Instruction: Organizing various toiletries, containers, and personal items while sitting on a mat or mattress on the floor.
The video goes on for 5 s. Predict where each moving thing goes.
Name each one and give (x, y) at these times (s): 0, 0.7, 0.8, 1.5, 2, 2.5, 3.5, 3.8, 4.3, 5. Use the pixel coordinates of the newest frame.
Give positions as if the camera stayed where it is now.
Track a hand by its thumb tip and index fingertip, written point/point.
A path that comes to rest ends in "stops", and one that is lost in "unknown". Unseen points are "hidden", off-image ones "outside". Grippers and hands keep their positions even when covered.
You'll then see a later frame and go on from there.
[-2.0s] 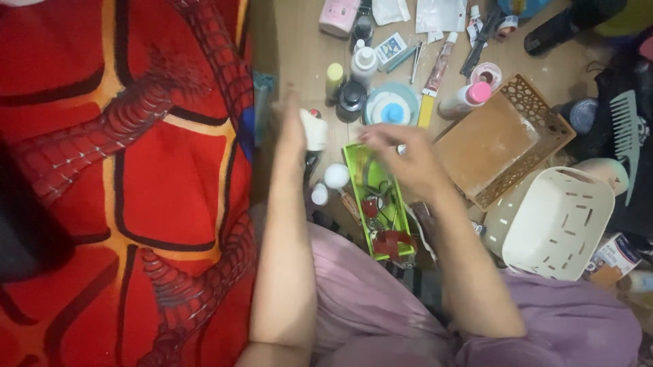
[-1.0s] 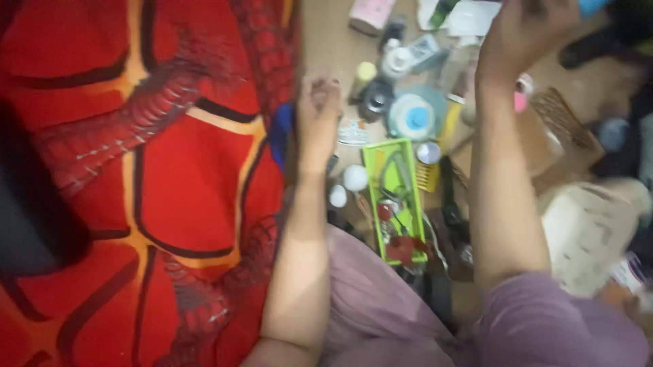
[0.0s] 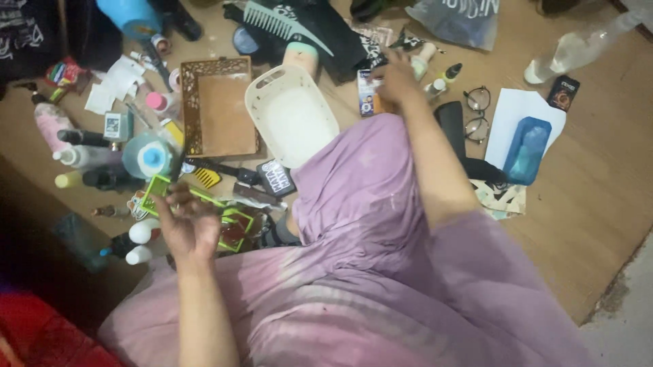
dark green digital wristwatch: (178, 175) (202, 203) (206, 194) (252, 190) (289, 186) (301, 176) (357, 210) (428, 220) hidden hidden
white cloth with triangle pattern: (500, 197) (500, 197) (503, 197) (272, 275) (330, 289) (331, 268) (452, 312) stops
left hand: (152, 201)/(169, 194) (171, 196)/(180, 204) (183, 194)/(195, 197) (309, 263)/(341, 207) (265, 226)/(306, 197) (297, 234)/(307, 195) (328, 216)/(340, 203) (356, 228)/(349, 213) (130, 216)/(128, 220) (94, 218)/(104, 216)
right hand: (376, 89)/(369, 77) (528, 195)/(555, 190) (508, 205)/(550, 196) (285, 287)/(294, 256) (355, 308)/(327, 275) (354, 270)/(324, 251) (348, 253)/(340, 211) (445, 232)/(434, 219) (414, 152)/(429, 138) (389, 78)/(392, 68)

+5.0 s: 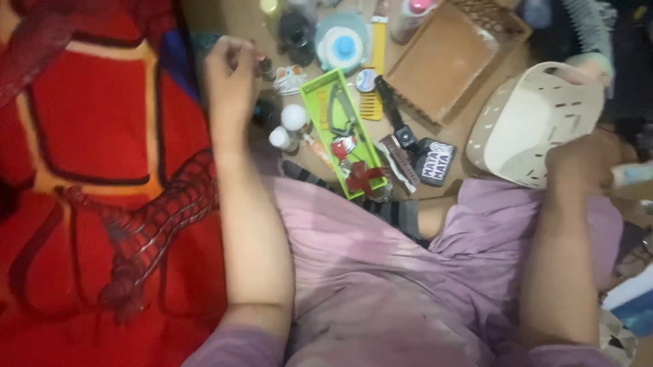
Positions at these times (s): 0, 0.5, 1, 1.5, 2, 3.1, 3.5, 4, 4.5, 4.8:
round light blue lid with tab: hidden outside (530, 15) (425, 75) stops
white powder bottle with pink cap: (410, 17) (410, 17) (410, 17) (411, 6) (432, 1) (371, 23) (314, 36) (328, 49) (334, 53) (339, 47)
left hand: (249, 45)/(255, 50) (273, 40)/(275, 46) (290, 32)/(292, 36) (296, 32)/(297, 35) (235, 22)/(235, 17) (322, 65)/(286, 13) (333, 70)/(328, 37) (338, 60)/(328, 40) (337, 61)/(331, 35) (354, 61)/(337, 32)
right hand: (571, 147)/(582, 141) outside (620, 9)/(619, 12) (408, 24)/outside (433, 19)/outside (407, 32)/outside (335, 39)/(354, 25) (354, 63)/(371, 58) (360, 64)/(378, 62) (359, 56)/(382, 56)

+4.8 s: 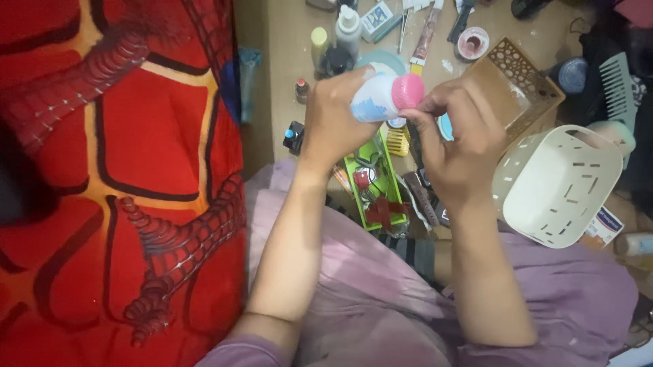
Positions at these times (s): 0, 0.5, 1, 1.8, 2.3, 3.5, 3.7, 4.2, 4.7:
white powder bottle with pink cap: (387, 97) (377, 98) (381, 137) (424, 135) hidden (458, 58) stops
black pouch: (652, 159) (652, 159) (652, 159) (652, 159) (652, 159) (652, 159) outside outside outside
left hand: (395, 106)/(383, 77) (384, 146)/(383, 128) (364, 196)/(414, 157) (417, 165)/(427, 124) (366, 66)/(354, 52) (355, 68)/(347, 64) (351, 70)/(344, 66) (352, 70)/(345, 66) (346, 69)/(339, 66)
right hand: (405, 107)/(429, 110) (424, 114)/(453, 90) (408, 132)/(431, 109) (414, 153)/(426, 117) (457, 61)/(463, 36) (554, 93)/(605, 71) (576, 104)/(622, 84) outside (591, 117)/(649, 98)

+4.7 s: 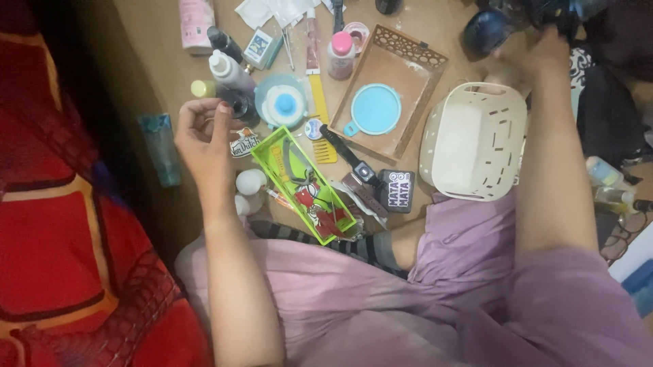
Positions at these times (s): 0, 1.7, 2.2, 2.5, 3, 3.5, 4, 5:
red-edged card holder: hidden hidden hidden hidden (260, 85) (579, 84) (473, 103) (458, 112)
left hand: (225, 104)/(220, 103) (245, 90)/(238, 87) (238, 84)/(234, 82) (235, 85)/(234, 85) (261, 99)/(253, 81) (243, 102)/(247, 110) (250, 105)/(250, 114) (204, 103)/(215, 112)

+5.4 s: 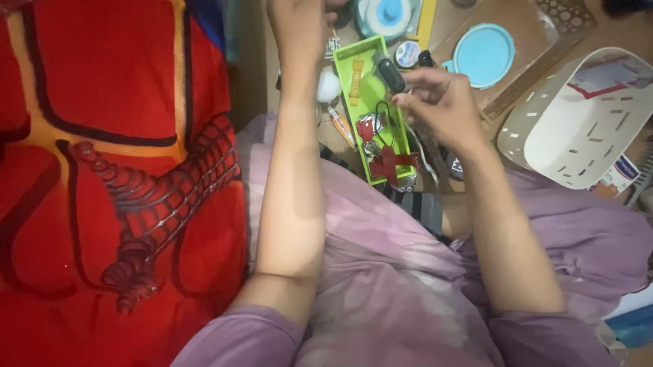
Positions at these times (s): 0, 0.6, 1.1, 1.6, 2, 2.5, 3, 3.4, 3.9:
fitness band with grey strap: (390, 74) (421, 89) (424, 101) (415, 105) (413, 89) (410, 113) (450, 104) (447, 105) (438, 109)
left hand: outside (409, 96)/(425, 63) (411, 106)/(425, 81) (401, 108)/(420, 81) (407, 84)/(420, 63) (402, 113)/(419, 87) (441, 109)/(456, 81) (437, 108)/(456, 80) (425, 114)/(444, 86)
right hand: (398, 99)/(398, 80) (438, 109)/(426, 94) (445, 115)/(432, 110) (429, 127)/(421, 117) (422, 135)/(419, 107) (423, 143)/(410, 129) (470, 121)/(456, 121) (461, 125)/(449, 121) (437, 127)/(450, 105)

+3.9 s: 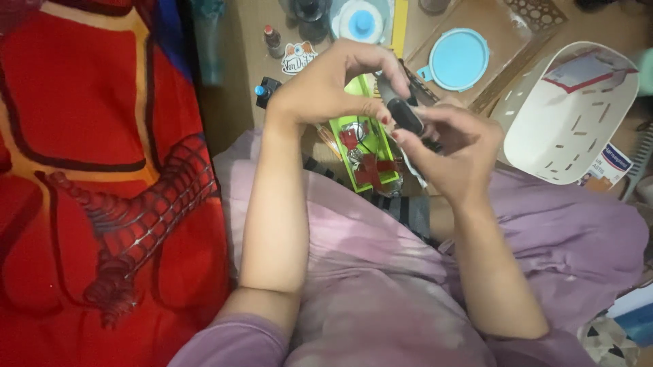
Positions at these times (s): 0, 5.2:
fitness band with grey strap: (405, 116) (359, 77)
wristwatch with red strap: (374, 170) (360, 186)
left hand: (388, 122)/(402, 95) (342, 42)/(329, 33)
right hand: (402, 133)/(413, 111) (358, 159)/(380, 159)

